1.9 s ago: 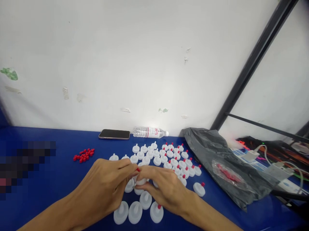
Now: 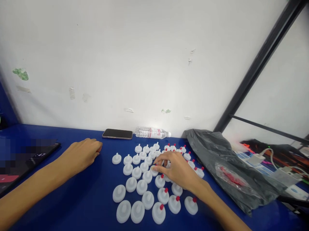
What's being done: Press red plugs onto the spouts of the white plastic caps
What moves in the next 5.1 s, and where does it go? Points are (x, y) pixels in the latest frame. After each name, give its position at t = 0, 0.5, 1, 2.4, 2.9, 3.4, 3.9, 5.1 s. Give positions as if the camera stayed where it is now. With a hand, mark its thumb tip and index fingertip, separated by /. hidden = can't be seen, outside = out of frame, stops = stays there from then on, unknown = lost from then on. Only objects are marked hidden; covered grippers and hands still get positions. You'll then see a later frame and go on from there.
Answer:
white plastic spout cap: hidden (159, 160) (148, 169) (147, 170) (167, 152) (162, 161) hidden hidden
white plastic spout cap: (147, 176) (147, 176) (147, 176) (147, 176) (147, 176) (147, 176) (147, 176) (147, 166)
small red plug: hidden hidden (142, 168) (139, 170) (163, 149) (162, 156) hidden hidden
small red plug: hidden hidden (114, 150) (114, 150) (114, 150) (114, 150) (127, 146) (142, 165)
left hand: (95, 150)/(94, 155) (111, 142)/(109, 146) (139, 167)/(143, 169) (133, 171)/(141, 177) (112, 148)/(114, 147) (110, 149)/(112, 154) (121, 149)/(124, 146) (136, 169)/(141, 169)
right hand: (153, 165)/(155, 166) (161, 156)/(162, 157) (143, 178)/(148, 167) (145, 180)/(139, 173) (160, 151)/(160, 152) (157, 157)/(159, 158) (147, 176)/(147, 170) (144, 179)/(149, 169)

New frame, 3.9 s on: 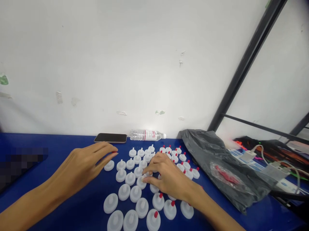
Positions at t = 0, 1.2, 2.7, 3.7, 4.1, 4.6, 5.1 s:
white plastic spout cap: (141, 182) (140, 172) (148, 181) hidden hidden hidden hidden
white plastic spout cap: (142, 207) (142, 207) (142, 207) (144, 189) (142, 176) (141, 181) (141, 174)
small red plug: (117, 152) (132, 173) (144, 175) hidden hidden hidden hidden
small red plug: hidden hidden hidden hidden (130, 168) (134, 176) (132, 172)
left hand: (113, 155)/(116, 152) (127, 176)/(134, 175) (78, 148)/(79, 157) (103, 153)/(105, 153) (129, 168)/(130, 170) (133, 175)/(135, 175) (133, 172)/(134, 172)
right hand: (141, 182)/(141, 175) (137, 186)/(142, 175) (142, 180)/(144, 179) (144, 186)/(145, 188) (137, 183)/(137, 173) (133, 193)/(135, 180) (138, 184)/(138, 170)

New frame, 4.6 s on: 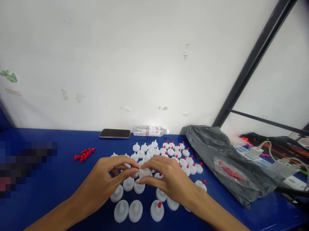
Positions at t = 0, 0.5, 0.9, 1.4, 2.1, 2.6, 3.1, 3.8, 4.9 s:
white plastic spout cap: (145, 173) (145, 167) (143, 170) (143, 175) (150, 182) (148, 195) (149, 198) stops
white plastic spout cap: (139, 187) (139, 187) (139, 187) (139, 187) (139, 187) (139, 187) (139, 186) (147, 171) (141, 168)
small red plug: (138, 169) (136, 165) (134, 168) (134, 171) (149, 174) (150, 190) stops
small red plug: hidden hidden hidden hidden hidden hidden hidden (140, 172) (136, 159)
left hand: (136, 168)/(138, 168) (137, 165)/(137, 165) (130, 167)/(137, 172) (127, 171)/(131, 184) (95, 145)/(91, 150) (92, 148)/(92, 151) (97, 146)/(97, 149) (140, 170)/(143, 172) (137, 158)/(137, 159)
right hand: (137, 184)/(138, 173) (142, 176)/(141, 163) (141, 180)/(139, 166) (143, 180)/(136, 170) (147, 181)/(148, 177) (146, 203)/(149, 196) (139, 198)/(135, 192) (144, 176)/(141, 157) (139, 177)/(138, 159)

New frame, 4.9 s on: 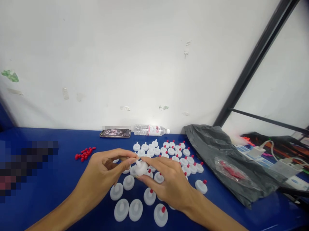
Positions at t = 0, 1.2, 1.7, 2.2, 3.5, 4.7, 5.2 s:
white plastic spout cap: (141, 167) (145, 164) (142, 180) (138, 191) stops
white plastic spout cap: (136, 210) (136, 210) (136, 210) (136, 210) (146, 174) (150, 172) (136, 217)
small red plug: (137, 158) (138, 160) (141, 175) (139, 185) stops
small red plug: hidden hidden hidden hidden (142, 169) (143, 175) (138, 212)
left hand: (138, 157)/(137, 159) (124, 151)/(127, 153) (96, 147)/(98, 148) (96, 147)/(98, 147) (140, 170)/(141, 170) (105, 140)/(106, 142) (93, 147)/(86, 155)
right hand: (139, 177)/(138, 158) (148, 168)/(141, 160) (139, 181)/(140, 179) (136, 196)/(136, 181) (137, 184)/(145, 170) (143, 180)/(141, 176) (132, 229)/(132, 214)

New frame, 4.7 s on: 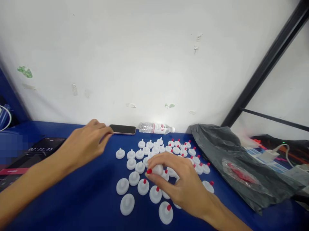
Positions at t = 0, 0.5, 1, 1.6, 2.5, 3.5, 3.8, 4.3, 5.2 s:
white plastic spout cap: (156, 169) (142, 212) stops
white plastic spout cap: (127, 204) (127, 204) (133, 195) (149, 166) (150, 167) (147, 168) (133, 199) (130, 215) (130, 215)
small red plug: (149, 171) (144, 207) stops
small red plug: hidden hidden (110, 134) (143, 159) (142, 164) (139, 168) (133, 202) (126, 211) (126, 211)
left hand: (111, 135)/(112, 138) (99, 142)/(93, 149) (110, 137)/(109, 140) (143, 159)/(146, 159) (137, 165)/(135, 179) (121, 140)/(117, 146) (101, 140)/(95, 142) (97, 144)/(100, 150) (142, 153)/(141, 155)
right hand: (149, 176)/(148, 173) (138, 223)/(138, 209) outside/(130, 206) (149, 175)/(148, 170) (155, 173)/(149, 173) (147, 176)/(138, 162) (130, 208)/(128, 204) (153, 162)/(149, 160) (149, 169)/(147, 166)

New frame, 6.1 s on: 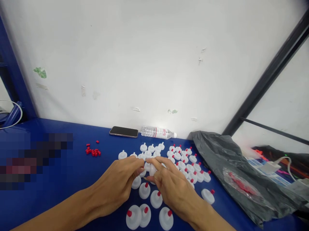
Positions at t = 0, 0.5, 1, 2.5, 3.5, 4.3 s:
white plastic spout cap: (150, 168) (150, 168) (169, 142) hidden hidden hidden
white plastic spout cap: hidden hidden (148, 165) (149, 164) (146, 166) (173, 140)
small red plug: (142, 169) (156, 151) (166, 138) hidden hidden hidden
small red plug: hidden hidden hidden (136, 153) (138, 164) (169, 137)
left hand: (140, 167)/(134, 181) (144, 166)/(138, 182) (102, 134)/(101, 138) (137, 151)/(136, 154) (131, 163)/(134, 173) (107, 150)/(110, 146)
right hand: (157, 175)/(151, 185) (152, 176)/(149, 188) (166, 141)/(166, 141) (149, 169)/(144, 163) (146, 173)/(142, 167) (169, 139)/(169, 138)

